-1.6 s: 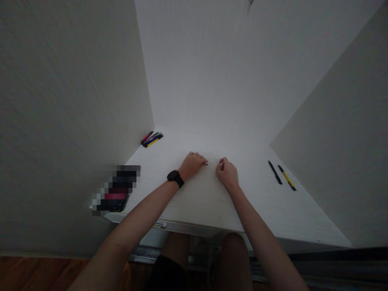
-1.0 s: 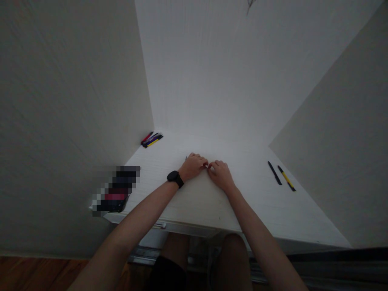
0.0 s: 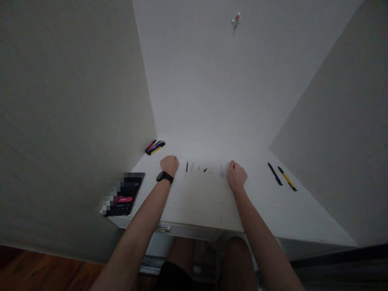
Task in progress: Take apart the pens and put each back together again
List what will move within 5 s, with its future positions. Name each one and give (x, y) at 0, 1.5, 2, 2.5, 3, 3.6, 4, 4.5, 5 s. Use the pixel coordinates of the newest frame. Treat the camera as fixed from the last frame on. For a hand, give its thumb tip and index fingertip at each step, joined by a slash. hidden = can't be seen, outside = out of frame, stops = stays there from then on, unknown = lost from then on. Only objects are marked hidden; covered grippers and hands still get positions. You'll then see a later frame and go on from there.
left hand: (175, 156)/(172, 160) (185, 157)/(181, 163) (208, 172)/(208, 168) (205, 168)/(207, 168) (205, 163)/(207, 163) (206, 162)/(207, 164) (206, 161)/(206, 164) (208, 163)/(208, 166) (211, 164)/(212, 161)
right hand: (233, 162)/(231, 168) (238, 168)/(230, 175) (229, 166)/(226, 172) (210, 171)/(212, 170) (214, 165)/(212, 167) stops

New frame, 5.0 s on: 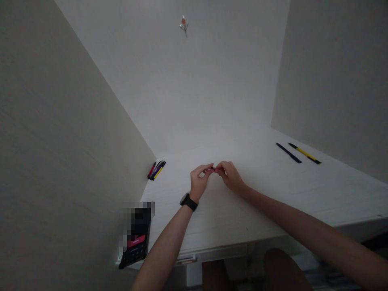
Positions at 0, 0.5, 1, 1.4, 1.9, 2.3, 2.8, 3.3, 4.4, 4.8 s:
clear pen barrel: hidden hidden (215, 169) (214, 170) (215, 171) (215, 170) (214, 169) (220, 162) (223, 162) (218, 165)
black ink refill: hidden hidden hidden hidden hidden hidden hidden hidden (192, 176) (190, 164)
small black pen clicker: (213, 168) (204, 164) (203, 162) (207, 165) (210, 167) (210, 167) hidden hidden hidden hidden
left hand: (214, 169)/(214, 165) (204, 164)/(203, 160) (203, 163)/(202, 158) (206, 165)/(206, 161) (207, 167)/(211, 163) (205, 167)/(211, 163) (200, 164)/(203, 160) (206, 173)/(203, 174) (192, 176)/(190, 179) (189, 166)/(191, 168)
right hand: (215, 167)/(215, 171) (229, 167)/(230, 168) (216, 170)/(216, 172) (214, 171)/(215, 172) (214, 171)/(214, 172) (214, 170)/(214, 171) (215, 170)/(214, 171) (220, 163)/(220, 166) (222, 161)/(223, 164) (218, 166)/(219, 169)

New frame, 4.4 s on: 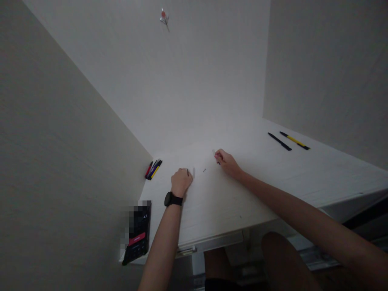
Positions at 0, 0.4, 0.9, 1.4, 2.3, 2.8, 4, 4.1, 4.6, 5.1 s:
clear pen barrel: (216, 156) (212, 159) (208, 166) (207, 166) (214, 160) (213, 163) (212, 165) (212, 165) (213, 165) (214, 161)
black ink refill: (188, 172) (185, 160) (190, 158) (189, 159) (208, 150) (204, 156) (201, 164) (201, 164) (201, 163) (204, 156)
small pen spring: (204, 170) (204, 170) (204, 170) (204, 170) hidden hidden (191, 163) (191, 163) (193, 163) hidden
left hand: (188, 172)/(186, 175) (184, 162)/(187, 164) (192, 157)/(192, 159) (191, 158)/(192, 161) (203, 167)/(206, 169) (186, 160)/(189, 162) (188, 161)/(190, 160) (187, 161)/(189, 160) (190, 160)/(191, 160) (191, 161)/(190, 162)
right hand: (215, 155)/(217, 158) (212, 160)/(213, 163) (210, 168)/(210, 170) (209, 168)/(210, 169) (211, 157)/(212, 160) (211, 162)/(211, 165) (210, 163)/(210, 168) (210, 162)/(210, 168) (210, 162)/(210, 168) (212, 159)/(211, 163)

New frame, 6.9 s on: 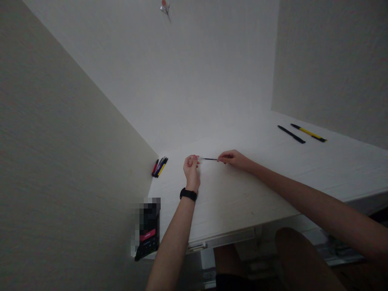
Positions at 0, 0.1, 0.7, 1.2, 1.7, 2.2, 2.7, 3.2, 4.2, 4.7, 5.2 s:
clear pen tip section: (199, 159) (199, 159) (205, 160) stops
left hand: (196, 155)/(195, 157) (197, 155)/(196, 157) (208, 158)/(206, 158) (210, 159)/(208, 158) (202, 156)/(202, 158) (205, 156)/(204, 158) (206, 157)/(205, 158) (209, 157)/(208, 158) (205, 155)/(205, 157) (209, 157)/(206, 160) (204, 156)/(202, 159)
right hand: (219, 159)/(219, 162) (219, 159)/(219, 161) (217, 159)/(217, 161) (217, 160)/(218, 161) (216, 160)/(219, 161) (217, 161)/(219, 160) (218, 159)/(221, 161) (217, 161)/(220, 162) (218, 157)/(216, 159) (225, 146)/(225, 154) (221, 150)/(220, 154)

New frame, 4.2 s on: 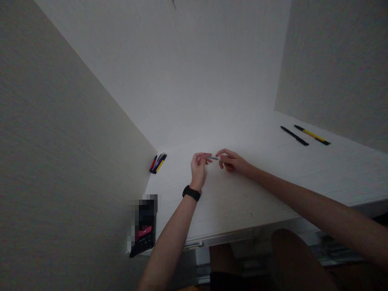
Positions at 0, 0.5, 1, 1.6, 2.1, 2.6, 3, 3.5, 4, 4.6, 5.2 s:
clear pen barrel: (222, 159) (224, 159) (222, 159) (238, 136) (313, 128) (319, 132) (324, 135) stops
yellow pen barrel: (160, 166) (160, 166) (160, 166) (160, 166) (160, 166) (160, 166) (160, 166) hidden hidden (211, 158) (215, 161)
left hand: (206, 153)/(205, 155) (210, 156)/(206, 158) (205, 154)/(202, 157) (205, 157)/(202, 164) (203, 160)/(203, 166) (203, 160)/(203, 166) (192, 160)/(189, 161) (165, 160)/(162, 160) (167, 161)/(165, 162) (212, 156)/(209, 153) (201, 150)/(207, 149)
right hand: (219, 156)/(216, 157) (227, 144)/(226, 152) (223, 149)/(221, 153) (243, 140)/(241, 140) (309, 127)/(310, 134) (301, 128)/(303, 128) (216, 159)/(224, 162) (218, 157)/(223, 162) (219, 157)/(222, 162) (218, 156)/(219, 162) (214, 161)/(218, 167)

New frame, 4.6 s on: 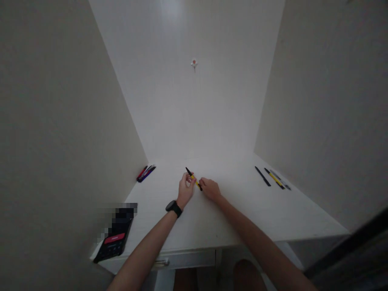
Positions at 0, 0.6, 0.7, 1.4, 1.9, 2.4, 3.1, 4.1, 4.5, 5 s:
yellow pen barrel: (195, 179) (197, 182) (198, 183) (198, 181) (199, 180) (199, 181) (200, 182) (201, 181) (204, 182) (205, 178)
black pen grip section: (189, 171) (191, 175) (191, 176) (189, 174) (190, 174) (190, 175) (190, 177) (187, 175) (179, 176) hidden
left hand: (195, 178)/(193, 175) (188, 171)/(193, 171) (188, 172)/(192, 175) (188, 172)/(189, 172) (189, 173)/(190, 172) (190, 173)/(191, 174) (190, 173)/(190, 177) (184, 172)/(186, 176) (175, 171)/(179, 175) (188, 181)/(186, 181)
right hand: (201, 179)/(200, 184) (196, 183)/(198, 188) (195, 183)/(197, 189) (197, 180)/(195, 183) (197, 181)/(197, 183) (197, 182)/(199, 183) (195, 182)/(199, 185) (196, 179)/(193, 180) (199, 180)/(199, 184) (200, 177)/(200, 182)

